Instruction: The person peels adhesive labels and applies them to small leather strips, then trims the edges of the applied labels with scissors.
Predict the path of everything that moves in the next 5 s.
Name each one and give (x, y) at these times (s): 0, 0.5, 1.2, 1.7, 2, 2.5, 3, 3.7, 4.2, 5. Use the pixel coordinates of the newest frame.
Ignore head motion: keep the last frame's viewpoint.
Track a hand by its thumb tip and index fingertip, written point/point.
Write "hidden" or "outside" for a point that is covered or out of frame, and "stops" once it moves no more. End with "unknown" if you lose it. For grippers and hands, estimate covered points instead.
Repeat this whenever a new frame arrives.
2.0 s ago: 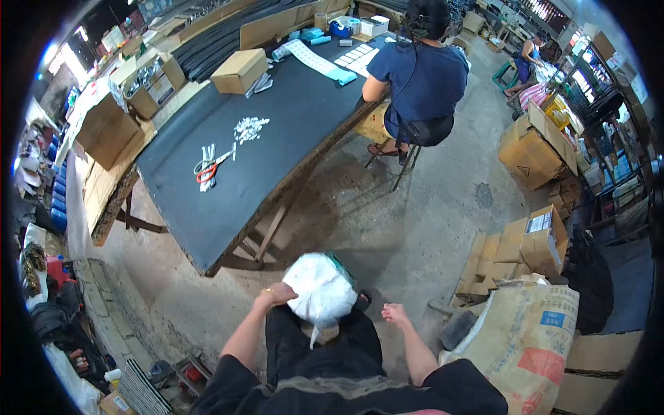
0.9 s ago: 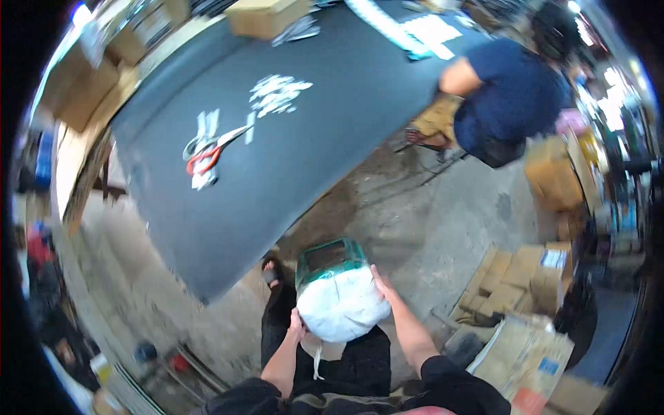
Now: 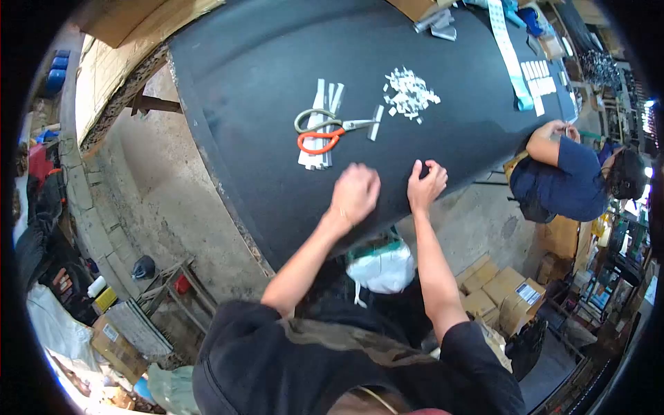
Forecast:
scissors with orange and grey handles: (329, 129) (329, 129) (331, 128) (372, 200) (367, 193) stops
left hand: (376, 184)/(374, 181) (402, 158)/(394, 140) (351, 132)/(353, 125) (386, 185)/(386, 178) (375, 162)/(360, 152) (332, 123)/(318, 122) (335, 127)/(323, 122) (332, 132)/(323, 128) (329, 129)/(321, 121) (334, 125)/(327, 120)
right hand: (418, 164)/(428, 166) (415, 172)/(427, 170) (419, 179)/(423, 175) (415, 180)/(418, 176) (412, 167)/(413, 162) (382, 143)/(385, 132) stops

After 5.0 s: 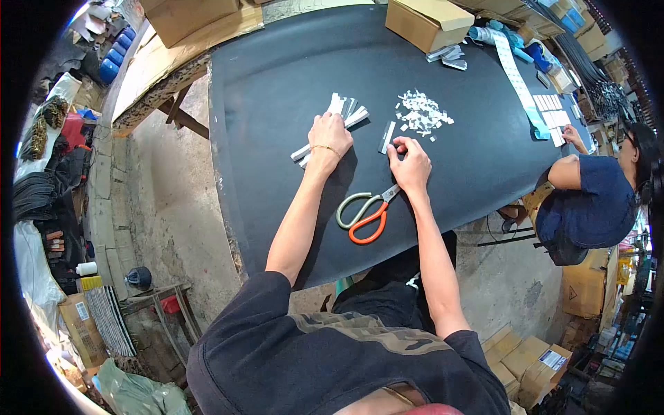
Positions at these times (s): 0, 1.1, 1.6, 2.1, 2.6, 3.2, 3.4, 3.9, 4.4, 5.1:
small bunch of black and white strips: (334, 130) (348, 131) (373, 138) (383, 132) (363, 126) (317, 111) (318, 111) (321, 117) (326, 119) (355, 131)
single black and white strip: hidden hidden hidden hidden hidden (335, 138) (336, 137) (319, 131) stops
left hand: (342, 131)/(337, 127) (354, 130)/(353, 126) (387, 125)/(383, 124) (383, 120)/(386, 117) (363, 106)/(371, 99) (306, 85)/(318, 83) (307, 85)/(320, 83) (320, 92)/(324, 87) (328, 100)/(333, 99) (359, 114)/(362, 114)
right hand: (392, 148)/(397, 144) (410, 140)/(413, 139) (395, 117)/(392, 117) (390, 114)/(394, 105) (378, 108)/(381, 98) (362, 117)/(368, 113) (363, 116)/(366, 112) (370, 106)/(370, 105) (371, 109)/(369, 97) (382, 87)/(382, 85)

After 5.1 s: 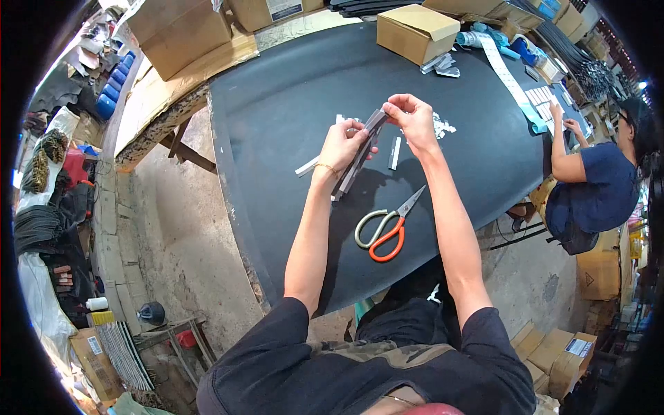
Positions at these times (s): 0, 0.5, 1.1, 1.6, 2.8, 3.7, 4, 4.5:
small bunch of black and white strips: (362, 150) (381, 144) (403, 143) (431, 221) (413, 199) stops
left hand: (367, 133)/(370, 132) (386, 131)/(387, 128) (396, 132)/(398, 125) (445, 200)/(440, 202) (426, 167)/(430, 168) stops
right hand: (387, 104)/(386, 102) (401, 119)/(406, 101) (407, 170)/(404, 160) (451, 214)/(445, 206) (439, 165)/(441, 158) (435, 170)/(434, 162) stops

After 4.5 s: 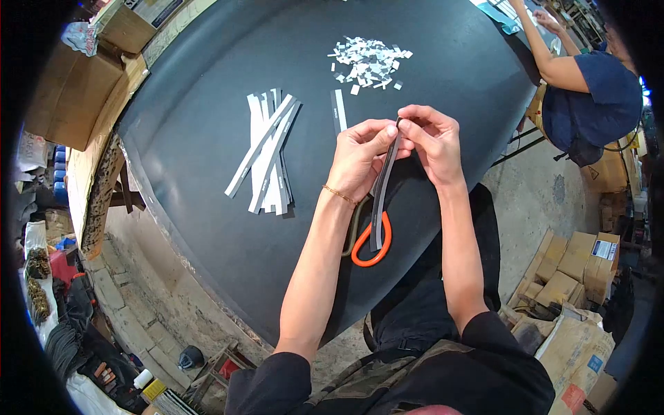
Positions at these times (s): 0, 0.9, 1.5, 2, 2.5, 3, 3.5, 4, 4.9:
small bunch of black and white strips: (384, 182) (411, 169) (392, 181) (392, 181) (414, 168) (449, 178) (523, 231) (548, 251) (561, 312)
left hand: (391, 126)/(398, 126) (396, 144)/(409, 147) (390, 136)/(402, 138) (393, 136)/(406, 136) (428, 150)/(431, 148) (466, 168)/(461, 161) (513, 241)/(519, 232) (526, 256)/(540, 258) (545, 307)/(554, 294)
right hand: (404, 125)/(401, 114) (432, 103)/(432, 89) (409, 125)/(404, 112) (416, 123)/(412, 110) (451, 108)/(451, 96) (500, 113)/(502, 94) (585, 203)/(601, 173) (616, 242)/(613, 205) (635, 269)/(636, 240)

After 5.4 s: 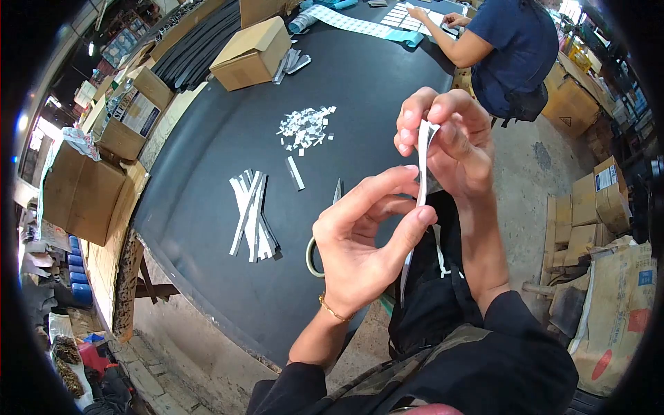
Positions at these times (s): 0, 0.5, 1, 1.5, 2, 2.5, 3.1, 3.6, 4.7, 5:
small bunch of black and white strips: (420, 205) (420, 201) (419, 199) (420, 200) (421, 201) (409, 199) (403, 209) (403, 209) (386, 213) (386, 222)
right hand: (447, 131)/(430, 117) (435, 132)/(422, 118) (430, 133)/(418, 119) (418, 137)/(413, 122) (417, 141)/(415, 121) (420, 152)/(421, 128) (411, 163)/(418, 138) (414, 161)/(416, 138) (398, 167)/(399, 150) (393, 170)/(391, 157)

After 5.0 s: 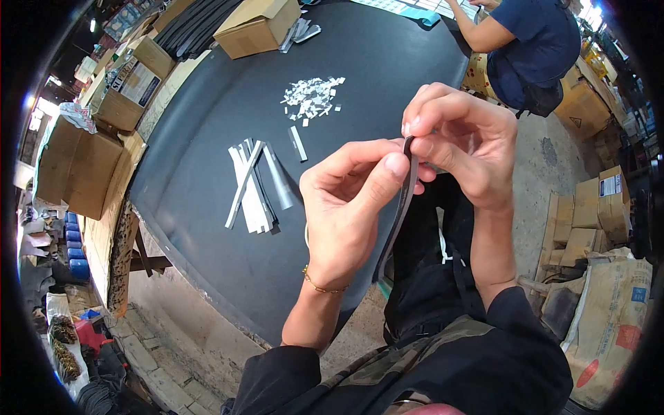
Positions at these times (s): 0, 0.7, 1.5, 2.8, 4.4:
small bunch of black and white strips: (403, 203) (405, 208) (437, 178) (425, 170) (425, 169)
single black and white strip: (280, 176) (299, 152) stops
left hand: (392, 160)/(409, 148) (403, 171)/(415, 160) (428, 178)/(435, 174) (422, 175)/(424, 165) (419, 173)/(420, 162)
right hand: (414, 145)/(414, 129) (423, 144)/(420, 129) (465, 111)/(463, 90) (460, 117)/(454, 77) (468, 102)/(455, 79)

